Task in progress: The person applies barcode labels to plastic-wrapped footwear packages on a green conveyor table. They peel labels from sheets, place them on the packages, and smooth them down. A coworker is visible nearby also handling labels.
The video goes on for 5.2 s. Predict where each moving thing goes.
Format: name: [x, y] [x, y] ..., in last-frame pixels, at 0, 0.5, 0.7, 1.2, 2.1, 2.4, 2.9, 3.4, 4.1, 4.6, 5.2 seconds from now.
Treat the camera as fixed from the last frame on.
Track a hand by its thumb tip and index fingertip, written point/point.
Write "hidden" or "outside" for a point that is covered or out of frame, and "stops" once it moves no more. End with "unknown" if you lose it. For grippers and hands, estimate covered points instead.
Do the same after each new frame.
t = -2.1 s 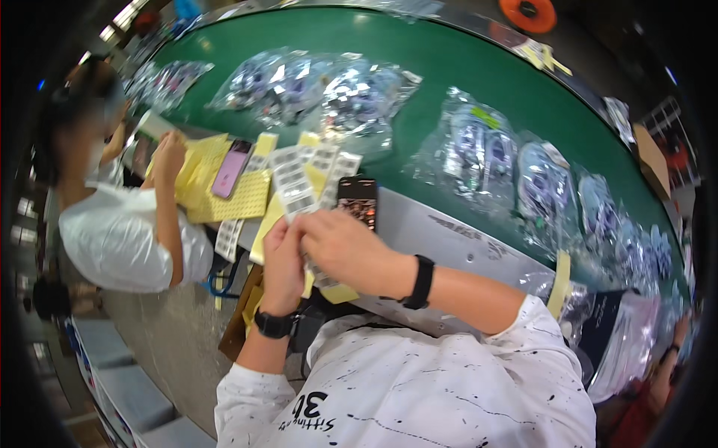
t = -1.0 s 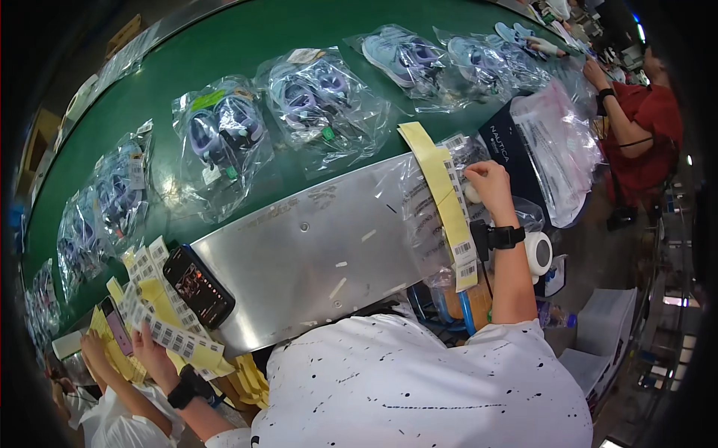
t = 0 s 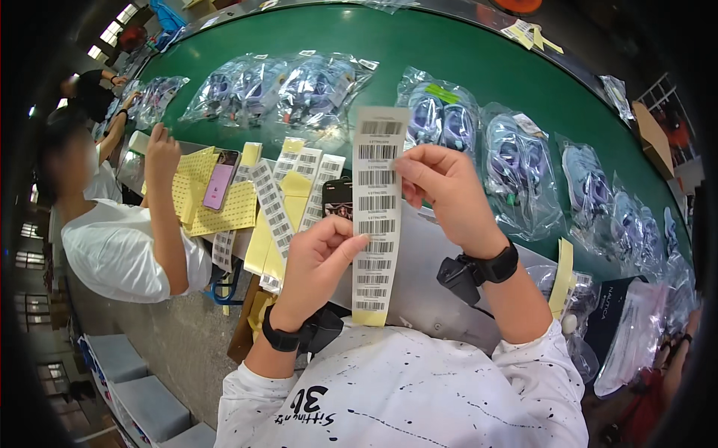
barcode label strip: [377, 215] [402, 250] [415, 256] [422, 258] [439, 259] [437, 263] [431, 264] [439, 264] [446, 262] [438, 263] [433, 248]
bagged blue shoes with green tag: [441, 121] [441, 121] [441, 121] [441, 121] [441, 121] [441, 121] [441, 121] [441, 121] [441, 121] [412, 116] [408, 99]
bagged blue shoes: [519, 168] [519, 168] [519, 168] [519, 168] [519, 168] [519, 168] [519, 168] [519, 168] [505, 147] [517, 130] [517, 130]
small barcode label: hidden hidden hidden hidden hidden [496, 222] [529, 122] [526, 128] [537, 124] hidden hidden
left hand: [362, 241]/[361, 242] [392, 217]/[393, 188] [402, 229]/[402, 207] [412, 234]/[415, 219] [449, 239]/[450, 225] [445, 244]/[444, 222] [414, 243]/[409, 221] [423, 242]/[417, 220] [430, 242]/[427, 218] [418, 246]/[414, 222] [414, 226]/[404, 200]
right hand: [401, 164]/[393, 176] [419, 234]/[419, 238] [434, 221]/[436, 214] [442, 234]/[444, 225] [470, 234]/[476, 229] [509, 221]/[511, 221] [530, 123]/[530, 125] [523, 125]/[527, 129] [466, 156]/[470, 143] [444, 107]/[445, 113] [455, 124]/[456, 127]

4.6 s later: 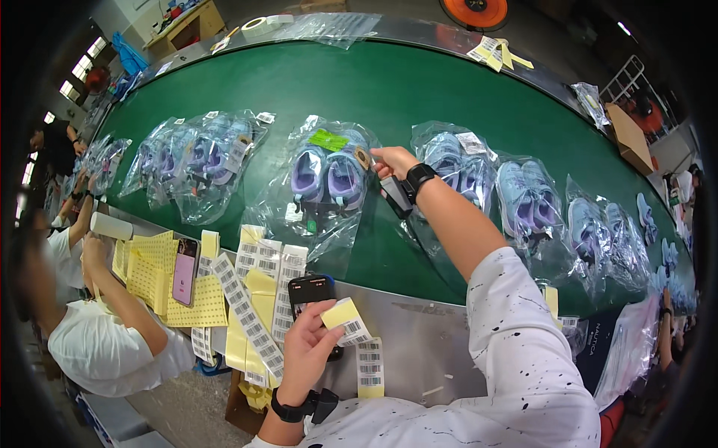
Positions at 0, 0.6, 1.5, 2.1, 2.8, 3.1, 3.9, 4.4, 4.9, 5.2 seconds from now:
barcode label strip: [365, 345] [353, 334] [384, 368] [382, 353] [384, 352] [384, 355] [421, 358] [428, 368] [423, 357] [419, 357]
bagged blue shoes with green tag: [328, 176] [300, 168] stops
bagged blue shoes: [528, 205] [528, 205] [528, 205] [528, 205] [528, 205] [528, 205] [473, 181] [468, 177] stops
small barcode label: hidden hidden hidden hidden hidden hidden hidden hidden [537, 139] [486, 146]
left hand: [340, 330]/[333, 304] [328, 313]/[315, 286] [391, 345]/[391, 327] [373, 347]/[364, 312] [374, 351]/[364, 316] [373, 350]/[357, 309] [409, 334]/[408, 311] [419, 343]/[419, 317] [411, 338]/[401, 300] [407, 340]/[396, 304]
right hand: [369, 153]/[371, 160] [370, 180]/[372, 184] [413, 336]/[413, 333] [384, 125]/[386, 129] [364, 134]/[374, 138] [363, 121]/[375, 125] [461, 194]/[474, 166] [444, 327]/[446, 320] [518, 144]/[516, 147] [481, 146]/[481, 148]

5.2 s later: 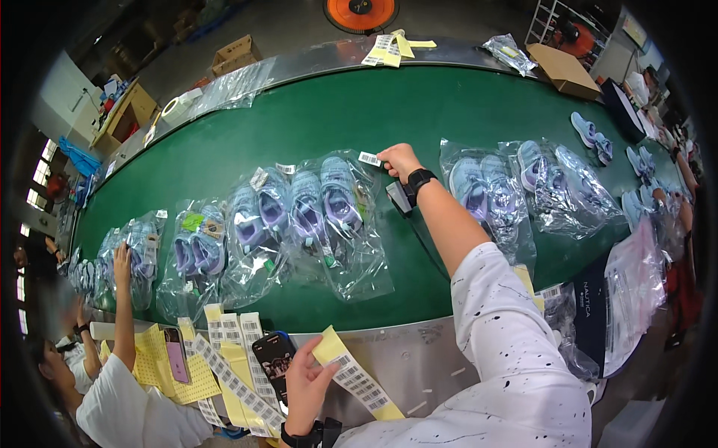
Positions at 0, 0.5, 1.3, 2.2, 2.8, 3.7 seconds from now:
barcode label strip: [355, 376] [364, 379] [377, 387] [403, 395] [391, 380] [397, 375]
bagged blue shoes: [486, 196] [486, 196] [475, 199] [459, 233] [405, 221] [416, 238]
small barcode label: [369, 159] [365, 167] [380, 182] stops
small barcode label: hidden hidden hidden hidden [459, 156] [432, 166]
left hand: [337, 365]/[321, 338] [346, 367]/[330, 339] [351, 371]/[341, 350] [366, 368]/[357, 344] [367, 369]/[351, 344] [373, 363]/[358, 339]
right hand: [376, 154]/[378, 156] [372, 161]/[375, 159] [485, 196]/[491, 174] [391, 370]/[395, 366] [446, 178]/[463, 159] [436, 163]/[441, 161]

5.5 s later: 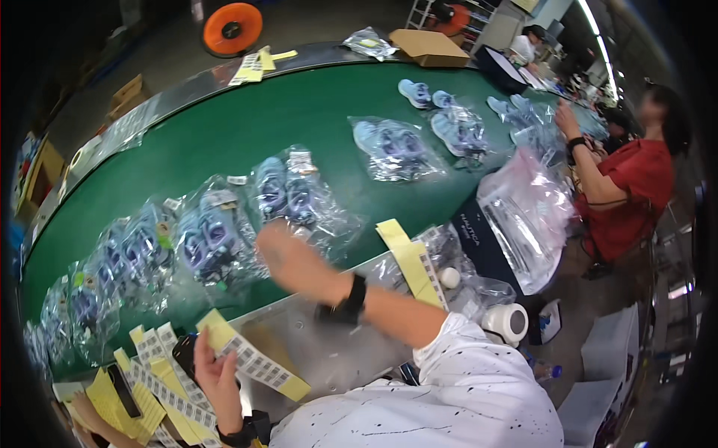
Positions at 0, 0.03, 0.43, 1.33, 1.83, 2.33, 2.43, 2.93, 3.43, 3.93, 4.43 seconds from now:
barcode label strip: [252, 358] [250, 357] [217, 379] [256, 371] [241, 359] [253, 354] [255, 344] [256, 347] [290, 359] [292, 352] [277, 361]
bagged blue shoes: [288, 196] [288, 196] [288, 196] [282, 194] [321, 335] stops
bagged blue shoes: [393, 147] [393, 147] [393, 147] [393, 147] [393, 147] [342, 165] [303, 180] [248, 208] stops
small barcode label: hidden hidden hidden hidden hidden hidden hidden hidden hidden [226, 329] [290, 163]
left hand: [236, 356]/[210, 327] [230, 357]/[200, 327] [195, 375]/[167, 352] [235, 360]/[232, 349] [215, 350]/[207, 335] [230, 342]/[213, 320] [230, 336]/[214, 315] [232, 346]/[212, 326] [273, 338]/[265, 323] [278, 344]/[256, 321] [257, 356]/[234, 336]
right hand: [281, 236]/[278, 229] [262, 281]/[261, 272] [250, 391]/[249, 386] [278, 224]/[268, 206] [321, 255]/[313, 243] [344, 169]/[346, 147] [312, 185]/[311, 159] [241, 328]/[216, 305] [282, 315]/[279, 310] [297, 270]/[300, 267] [302, 158]/[303, 159]

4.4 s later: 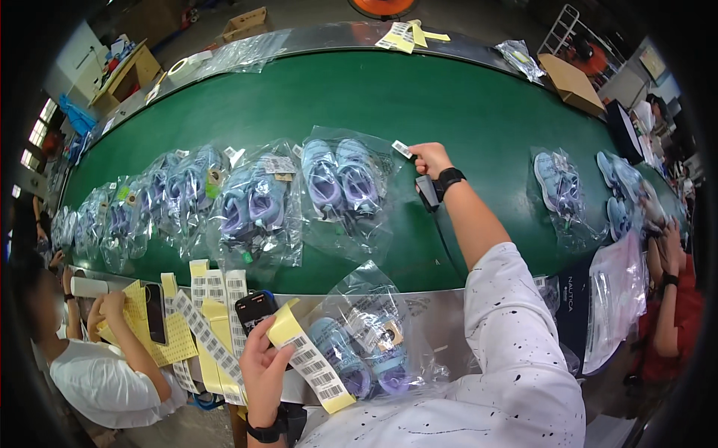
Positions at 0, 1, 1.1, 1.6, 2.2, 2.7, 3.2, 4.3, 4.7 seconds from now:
barcode label strip: [311, 361] [319, 357] [318, 356] [316, 358] [325, 357] [345, 358] [360, 360] [362, 349] [358, 350]
bagged blue shoes: [559, 188] [559, 188] [559, 188] [559, 188] [552, 178] [398, 183] [398, 183] [398, 183] [386, 186]
small barcode label: [402, 149] [382, 143] [381, 149] [357, 151] [338, 146] stops
left hand: [291, 349]/[275, 318] [300, 341]/[285, 313] [298, 342]/[282, 314] [294, 344]/[279, 312] [303, 335]/[296, 317] [313, 336]/[307, 320] [344, 342]/[332, 316] [344, 339]/[324, 311] [342, 339]/[322, 311]
right hand: [409, 145]/[410, 146] [394, 141]/[396, 142] [389, 144]/[393, 147] [384, 150]/[395, 146] [525, 185]/[526, 176] [333, 327]/[329, 312] [368, 335]/[368, 328] [449, 123]/[451, 124] [435, 146]/[449, 123]

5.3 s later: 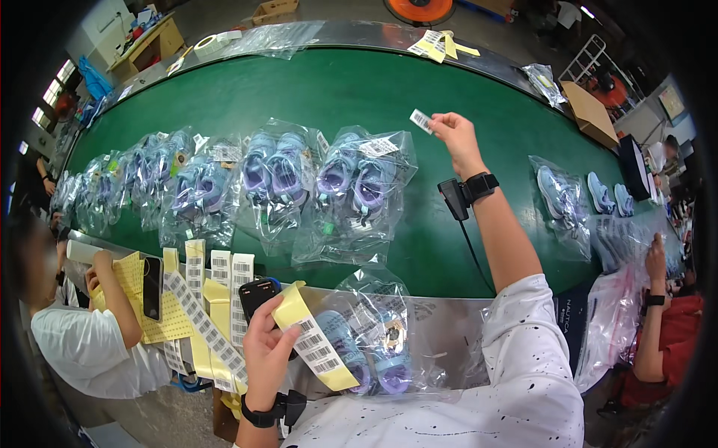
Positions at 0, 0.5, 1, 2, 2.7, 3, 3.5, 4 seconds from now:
barcode label strip: [314, 339] [311, 343] [307, 341] [185, 353] [209, 319] [200, 318] [198, 308] [199, 312]
small barcode label: [422, 121] [395, 140] [397, 134] [400, 134] [248, 207] stops
left hand: [297, 328]/[282, 298] [299, 332]/[284, 299] [296, 332]/[283, 302] [178, 333]/[144, 298] [209, 320]/[187, 298] [239, 344]/[207, 325] [225, 344]/[212, 325] [229, 373]/[220, 363]
right hand: [430, 121]/[431, 122] [408, 135]/[412, 134] [409, 133]/[414, 130] [406, 126]/[407, 125] [269, 266]/[263, 261] [252, 305]/[251, 300] [238, 276]/[226, 263] [233, 294]/[220, 289]

